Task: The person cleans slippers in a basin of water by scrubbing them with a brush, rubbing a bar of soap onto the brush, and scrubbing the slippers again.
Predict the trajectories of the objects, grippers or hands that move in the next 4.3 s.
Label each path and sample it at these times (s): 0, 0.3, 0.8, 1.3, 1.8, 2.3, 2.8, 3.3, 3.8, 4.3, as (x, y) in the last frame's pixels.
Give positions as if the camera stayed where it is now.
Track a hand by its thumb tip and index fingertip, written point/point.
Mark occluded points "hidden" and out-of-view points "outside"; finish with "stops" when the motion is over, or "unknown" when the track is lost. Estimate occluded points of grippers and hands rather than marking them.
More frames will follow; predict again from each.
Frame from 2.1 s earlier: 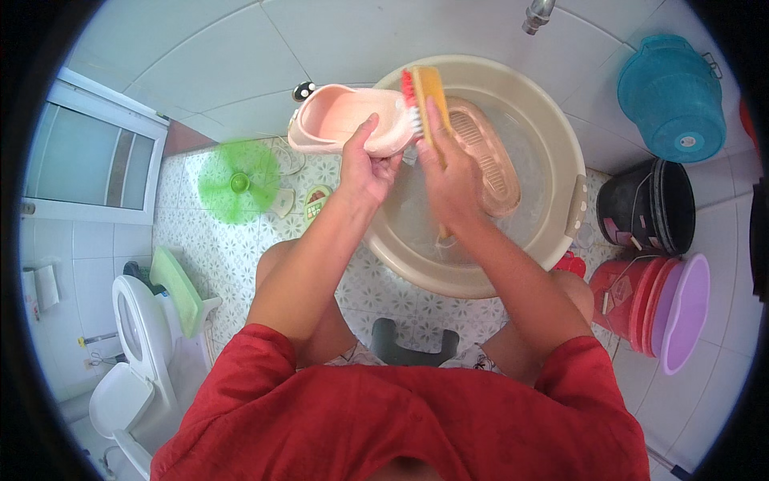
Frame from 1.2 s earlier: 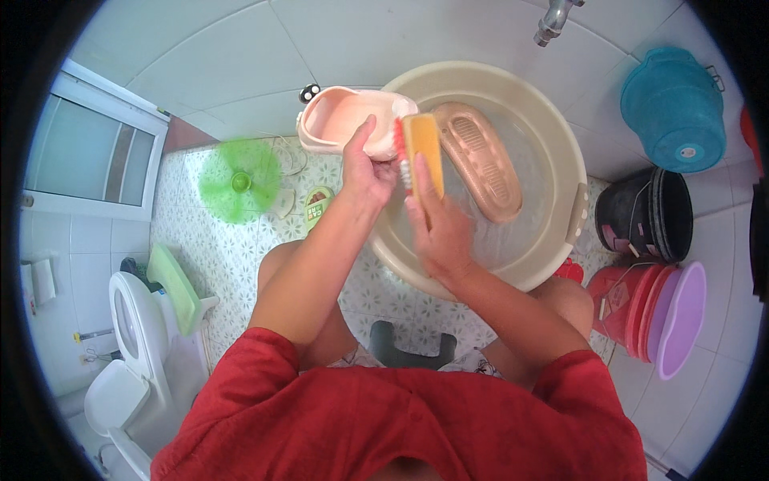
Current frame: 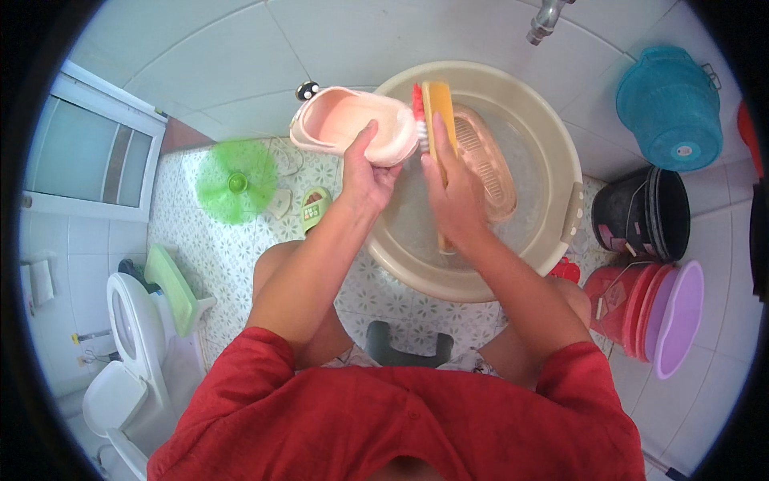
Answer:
yellow scrub brush with red and white bristles: (439, 147) (428, 147) (430, 143) (441, 147) (459, 163) (434, 171) (425, 172) (433, 169) (433, 174) (424, 178)
left hand: (376, 118)/(383, 118) (374, 116)/(386, 115) (375, 117)/(388, 116) (374, 118)/(382, 118) (379, 126)/(392, 134) (372, 131)/(400, 142) (372, 129)/(398, 140) (361, 135)/(397, 144) (362, 135)/(402, 147) (386, 169)/(388, 149)
right hand: (424, 156)/(440, 109) (413, 171)/(420, 127) (414, 167)/(421, 121) (425, 157)/(437, 115) (450, 171)/(452, 125) (428, 188)/(420, 154) (422, 192)/(416, 149) (431, 196)/(416, 161) (439, 201)/(421, 163) (430, 202)/(416, 169)

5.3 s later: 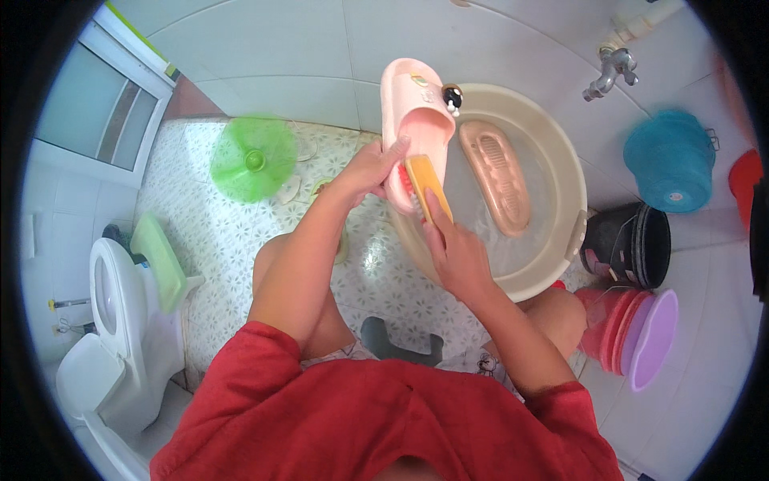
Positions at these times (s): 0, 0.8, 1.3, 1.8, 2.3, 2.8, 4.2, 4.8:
pink slipper with charms: (416, 130) (413, 122) (409, 119) (410, 119) (410, 122) (404, 120) stops
yellow scrub brush with red and white bristles: (435, 210) (437, 166) (442, 177) (441, 180) (438, 170) (428, 168) (434, 176) (444, 198)
left hand: (402, 132)/(406, 156) (403, 120)/(401, 141) (406, 121)/(380, 127) (412, 121)/(379, 128) (399, 114)/(380, 126) stops
right hand: (426, 228)/(431, 189) (435, 184)/(443, 137) (434, 199)/(438, 161) (433, 201)/(436, 162) (431, 193)/(433, 156) (420, 194)/(423, 154) (420, 195)/(429, 157) (430, 229)/(445, 178)

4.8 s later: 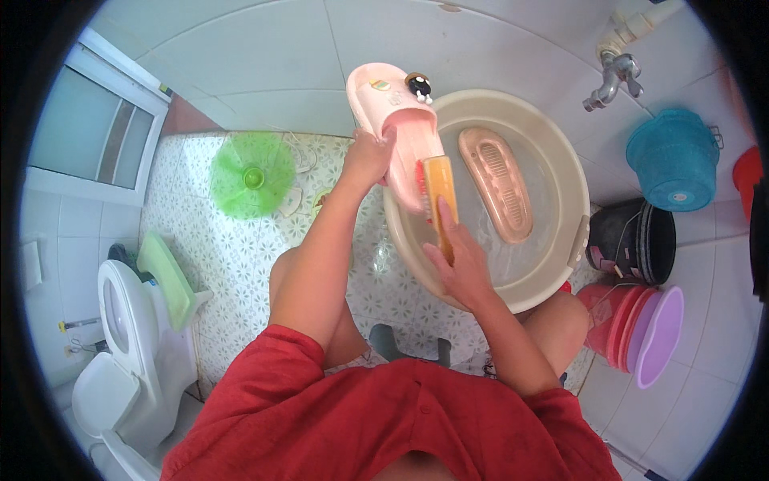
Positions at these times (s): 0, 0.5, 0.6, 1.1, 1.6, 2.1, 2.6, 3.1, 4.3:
yellow scrub brush with red and white bristles: (443, 214) (437, 220) (435, 223) (431, 208) (420, 203) (420, 169) (438, 225) (418, 165) (421, 185)
left hand: (395, 125)/(371, 137) (390, 125)/(362, 133) (391, 123)/(360, 126) (382, 129)/(345, 108) (374, 128)/(349, 108) (383, 129)/(357, 114) (381, 127)/(354, 115) (392, 131)/(352, 111) (385, 125)/(355, 105)
right hand: (430, 245)/(444, 194) (443, 254)/(455, 208) (443, 256)/(456, 209) (430, 243)/(435, 201) (420, 239)/(424, 194) (415, 205)/(424, 159) (439, 262)/(444, 218) (415, 195)/(423, 152) (417, 217)/(421, 169)

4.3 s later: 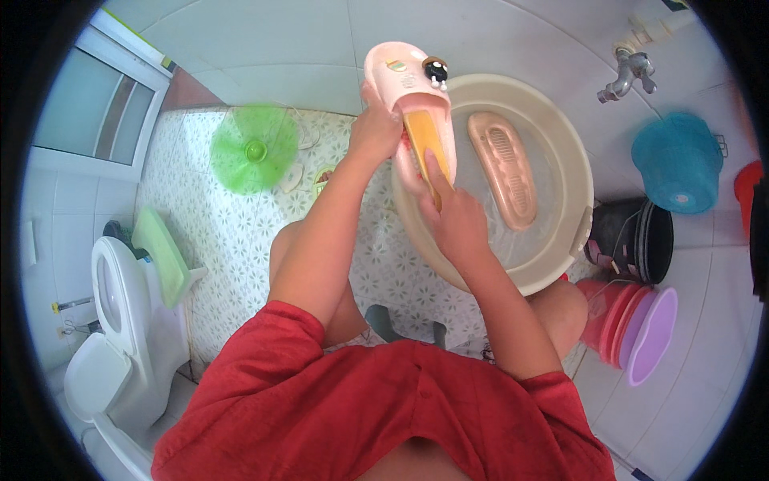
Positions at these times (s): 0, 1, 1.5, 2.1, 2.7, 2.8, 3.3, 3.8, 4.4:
yellow scrub brush with red and white bristles: (430, 162) (429, 151) (453, 193) (432, 198) (428, 143) (428, 176) (444, 168) (442, 206) (428, 164)
left hand: (396, 102)/(366, 81) (397, 102)/(365, 96) (404, 101)/(369, 96) (394, 102)/(364, 96) (399, 100)/(367, 98) (397, 104)/(372, 100) (396, 103)/(363, 95) (399, 103)/(370, 97) (396, 100)/(371, 94)
right hand: (425, 195)/(431, 146) (427, 183)/(431, 136) (453, 226)/(456, 181) (435, 237)/(436, 187) (421, 175)/(428, 130) (423, 204)/(428, 157) (438, 201)/(444, 155) (445, 242)/(443, 194) (424, 201)/(429, 153)

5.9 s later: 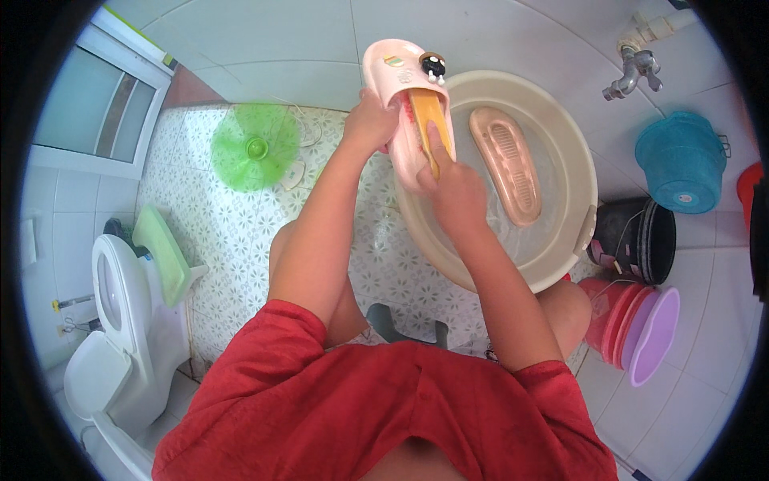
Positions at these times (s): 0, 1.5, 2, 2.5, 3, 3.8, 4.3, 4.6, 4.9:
yellow scrub brush with red and white bristles: (435, 139) (443, 164) (446, 205) (444, 151) (440, 195) (439, 198) (444, 131) (441, 196) (440, 178)
left hand: (397, 98)/(373, 98) (397, 96)/(371, 93) (395, 95)/(371, 94) (407, 97)/(376, 91) (414, 115)/(387, 104) (408, 102)/(374, 105) stops
right hand: (426, 171)/(434, 125) (440, 200)/(443, 151) (443, 243)/(446, 193) (436, 185)/(446, 138) (432, 226)/(447, 178) (431, 226)/(447, 180) (432, 143)/(449, 105) (432, 221)/(448, 175) (432, 202)/(447, 158)

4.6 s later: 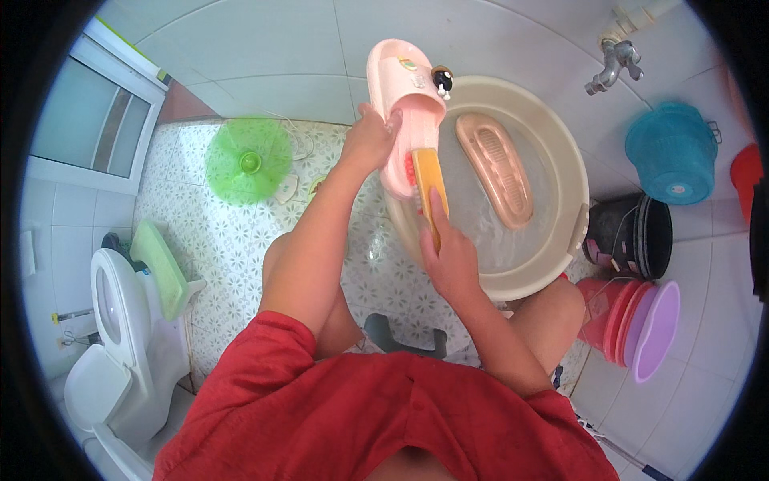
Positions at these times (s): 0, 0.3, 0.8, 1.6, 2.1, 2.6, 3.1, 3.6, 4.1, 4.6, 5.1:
yellow scrub brush with red and white bristles: (433, 202) (431, 184) (433, 158) (433, 149) (428, 181) (428, 185) (433, 144) (430, 212) (431, 147) (429, 200) (433, 169)
right hand: (425, 227)/(439, 181) (424, 209)/(437, 165) (422, 184)/(436, 141) (420, 165)/(435, 129) (419, 202)/(434, 160) (419, 204)/(433, 163) (423, 158)/(438, 120) (424, 236)/(435, 192) (421, 160)/(437, 122) (424, 223)/(436, 179) (423, 188)/(437, 146)

